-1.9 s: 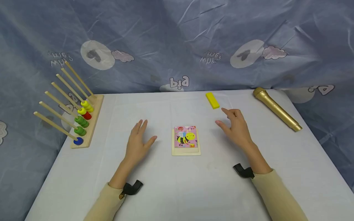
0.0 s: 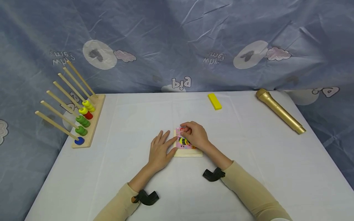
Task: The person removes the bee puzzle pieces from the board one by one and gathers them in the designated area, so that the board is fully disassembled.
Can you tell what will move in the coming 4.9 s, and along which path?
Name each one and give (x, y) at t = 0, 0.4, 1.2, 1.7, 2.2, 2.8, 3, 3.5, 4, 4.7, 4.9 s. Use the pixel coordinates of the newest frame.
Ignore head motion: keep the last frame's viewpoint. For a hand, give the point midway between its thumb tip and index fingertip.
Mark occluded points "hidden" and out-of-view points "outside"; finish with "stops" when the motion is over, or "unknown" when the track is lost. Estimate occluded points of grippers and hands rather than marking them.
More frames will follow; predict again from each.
pink corner puzzle piece: (180, 131) (180, 131) (180, 131) (180, 130) (188, 123) (211, 122) (212, 124) stops
right hand: (185, 130) (184, 131) (185, 131) (185, 129) (194, 122) (218, 121) (219, 122) (218, 124) (217, 122) (192, 125) (191, 126)

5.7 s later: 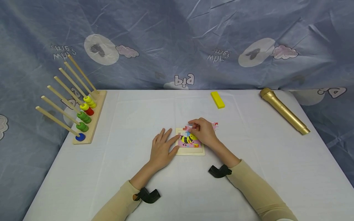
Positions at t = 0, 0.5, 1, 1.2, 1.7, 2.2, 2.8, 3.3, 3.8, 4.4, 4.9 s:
pink edge puzzle piece: (189, 128) (189, 128) (189, 128) (189, 128) (188, 127) (215, 122) (226, 123) (224, 125) stops
right hand: (193, 127) (193, 128) (193, 128) (194, 128) (195, 125) (221, 118) (233, 120) (231, 122) (231, 120) (210, 121) (200, 124)

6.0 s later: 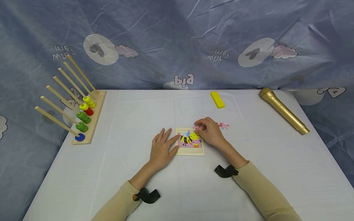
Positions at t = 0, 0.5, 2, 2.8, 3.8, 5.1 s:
pink corner puzzle piece with yellow tab: (197, 128) (197, 128) (230, 121) (235, 126) stops
right hand: (199, 128) (199, 129) (236, 118) (240, 122) (238, 119) (188, 132)

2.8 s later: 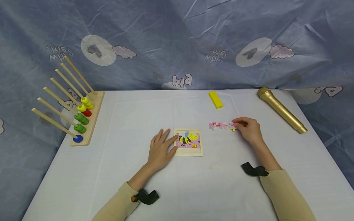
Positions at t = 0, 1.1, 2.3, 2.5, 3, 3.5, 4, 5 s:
bee tail puzzle piece: (181, 138) (181, 138) (181, 138) (181, 138) (180, 138) (181, 137) (181, 136) (187, 132)
right hand: (239, 122) (236, 119) (186, 132) (186, 133) (185, 134) (185, 137) (185, 136) (193, 128)

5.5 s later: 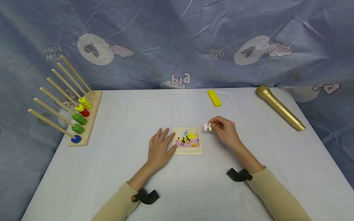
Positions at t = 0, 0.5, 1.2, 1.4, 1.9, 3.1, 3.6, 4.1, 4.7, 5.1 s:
bee tail puzzle piece: (209, 127) (213, 129) (212, 132) (212, 132) (212, 132) hidden (213, 133) stops
right hand: (214, 124) (220, 126) (220, 129) (219, 129) (219, 129) (199, 129) (189, 133) stops

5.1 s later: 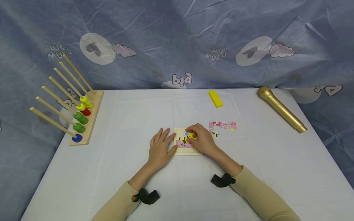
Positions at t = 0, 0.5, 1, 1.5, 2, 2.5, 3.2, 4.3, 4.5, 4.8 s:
bee body and wing puzzle piece: (188, 136) (187, 135) (188, 135) (191, 131) (220, 129) (226, 129) (223, 132) stops
right hand: (190, 136) (190, 136) (191, 134) (196, 129) (225, 127) (232, 129) (229, 132) (229, 132) (230, 131) (230, 129)

